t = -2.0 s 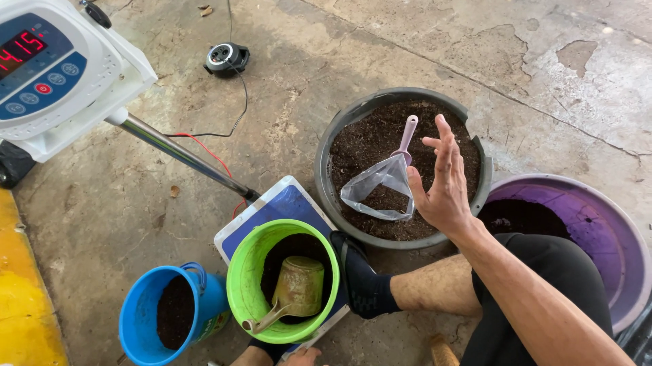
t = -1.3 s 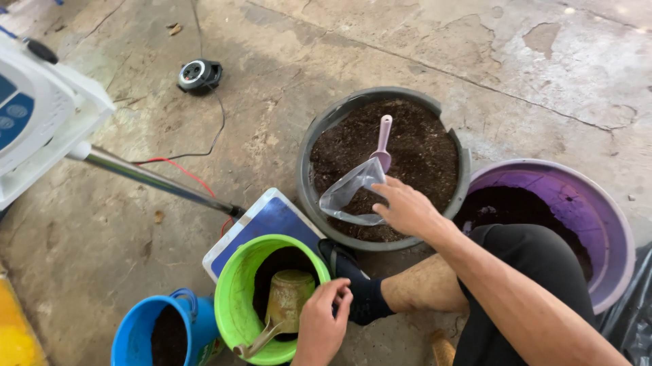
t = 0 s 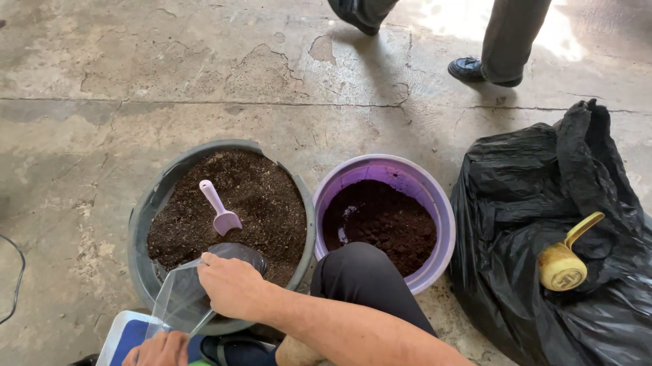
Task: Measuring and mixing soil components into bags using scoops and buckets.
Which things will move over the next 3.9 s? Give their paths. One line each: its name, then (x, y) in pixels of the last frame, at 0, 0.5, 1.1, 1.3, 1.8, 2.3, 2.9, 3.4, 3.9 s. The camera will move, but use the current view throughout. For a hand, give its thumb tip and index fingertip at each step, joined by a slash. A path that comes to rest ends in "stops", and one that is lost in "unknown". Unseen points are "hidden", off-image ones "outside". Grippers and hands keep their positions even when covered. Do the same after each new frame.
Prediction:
clear plastic bag: (191, 290) (182, 300) (190, 293) (192, 298) (195, 302) (193, 306) stops
left hand: (180, 349)/(181, 341) (150, 351)/(153, 341) (158, 344)/(165, 328) (164, 347)/(167, 337) (158, 330)/(147, 329) (158, 309)/(154, 314) (150, 303)/(138, 304) (149, 293)/(143, 304) (165, 275)/(158, 279)
right hand: (218, 292)/(210, 278) (218, 295)/(211, 280) (223, 286)/(210, 264) (224, 282)/(210, 260) (225, 297)/(208, 268) (222, 294)/(203, 270) (224, 299)/(208, 276) (221, 296)/(212, 283) (216, 299)/(200, 276)

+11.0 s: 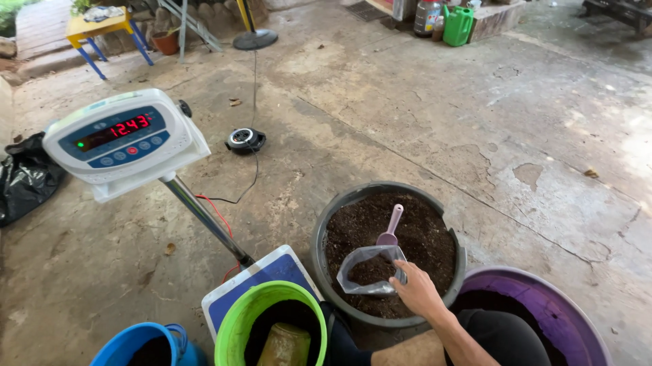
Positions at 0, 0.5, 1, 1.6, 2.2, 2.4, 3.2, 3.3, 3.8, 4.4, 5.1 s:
clear plastic bag: (371, 270) (375, 275) (370, 273) (372, 278) (371, 277) (370, 277) (376, 280) (376, 282) (371, 282) (376, 279) (391, 282)
stained yellowish dipper scoop: (284, 348) (284, 348) (284, 348) (284, 356) (276, 365) (269, 339) (273, 353) (281, 358) (274, 333) (320, 289) (364, 258)
right hand: (392, 279)/(398, 262) (390, 284)/(394, 272) (394, 277)/(391, 266) (408, 287)/(398, 255) (408, 289)/(397, 252) (407, 289)/(397, 252) (414, 295)/(398, 254) (414, 296)/(399, 256) (389, 298)/(399, 258) (392, 306)/(402, 252) (402, 298)/(400, 247)

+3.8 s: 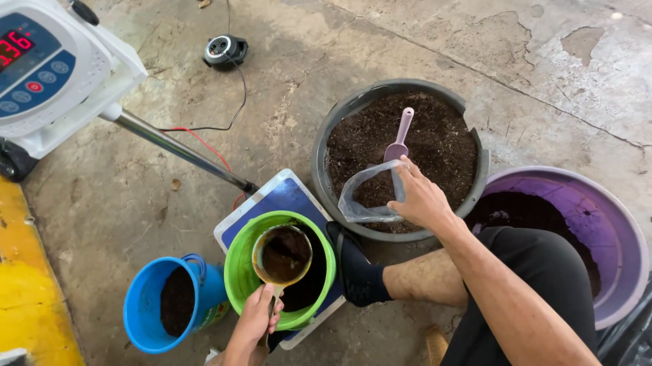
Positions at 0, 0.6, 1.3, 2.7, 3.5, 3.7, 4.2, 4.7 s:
clear plastic bag: (372, 194) (377, 191) (393, 192) (403, 180) (383, 182) (385, 183) stops
stained yellowish dipper scoop: (282, 255) (311, 214) (358, 172) (358, 189) (294, 267) (304, 261) (297, 270) (299, 258)
left hand: (270, 285)/(281, 296) (311, 275)/(314, 264) (363, 222)/(351, 216) (342, 247)/(336, 226) (252, 262)/(266, 242) (272, 244)/(278, 234) (274, 297)/(269, 293) (300, 288)/(299, 290)
right hand: (393, 208)/(402, 163) (397, 216)/(404, 156) (407, 207)/(401, 151) (398, 202)/(410, 161) (414, 198)/(421, 149) (415, 199)/(422, 150) (415, 202)/(417, 153) (418, 201)/(412, 148)

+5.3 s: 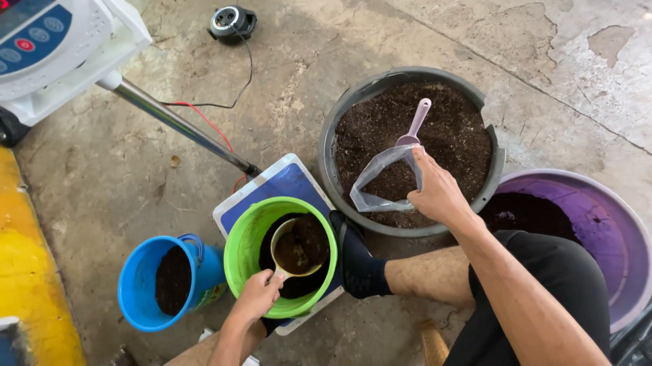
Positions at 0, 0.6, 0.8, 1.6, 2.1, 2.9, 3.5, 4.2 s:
clear plastic bag: (386, 180) (387, 183) (387, 182) (394, 191) (396, 204) (430, 165) (383, 185) (393, 184)
stained yellowish dipper scoop: (300, 246) (283, 240) (318, 202) (373, 160) (390, 157) (395, 170) (277, 217) (298, 272)
left hand: (281, 278)/(278, 289) (273, 309)/(276, 294) (303, 272)/(303, 254) (366, 224)/(361, 212) (370, 228)/(366, 202) (362, 235)/(363, 208) (276, 291)/(270, 268) (262, 253)/(269, 239)
right hand: (420, 197)/(420, 146) (420, 199)/(419, 149) (420, 200)/(418, 149) (413, 202)/(417, 149) (409, 198)/(414, 162) (405, 196)/(419, 154) (409, 200)/(418, 155) (425, 198)/(428, 148)

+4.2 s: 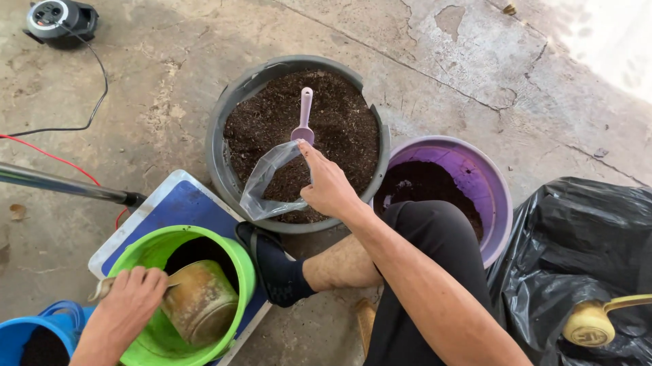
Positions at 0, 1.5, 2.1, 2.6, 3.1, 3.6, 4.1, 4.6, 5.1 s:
clear plastic bag: (277, 182) (272, 181) (278, 181) (280, 183) (283, 182) (284, 179) (295, 182) (301, 180) (294, 179)
stained yellowish dipper scoop: (200, 302) (196, 279) (212, 286) (215, 278) (177, 294) (213, 226) (247, 173) (257, 175) (240, 200)
left hand: (146, 297)/(153, 277) (214, 307)/(212, 308) (212, 309)/(197, 326) (198, 308)/(193, 326) (180, 363)/(185, 350) (211, 311)/(215, 289) (244, 239)/(236, 230) (264, 235)/(249, 226) (238, 277)/(238, 265)

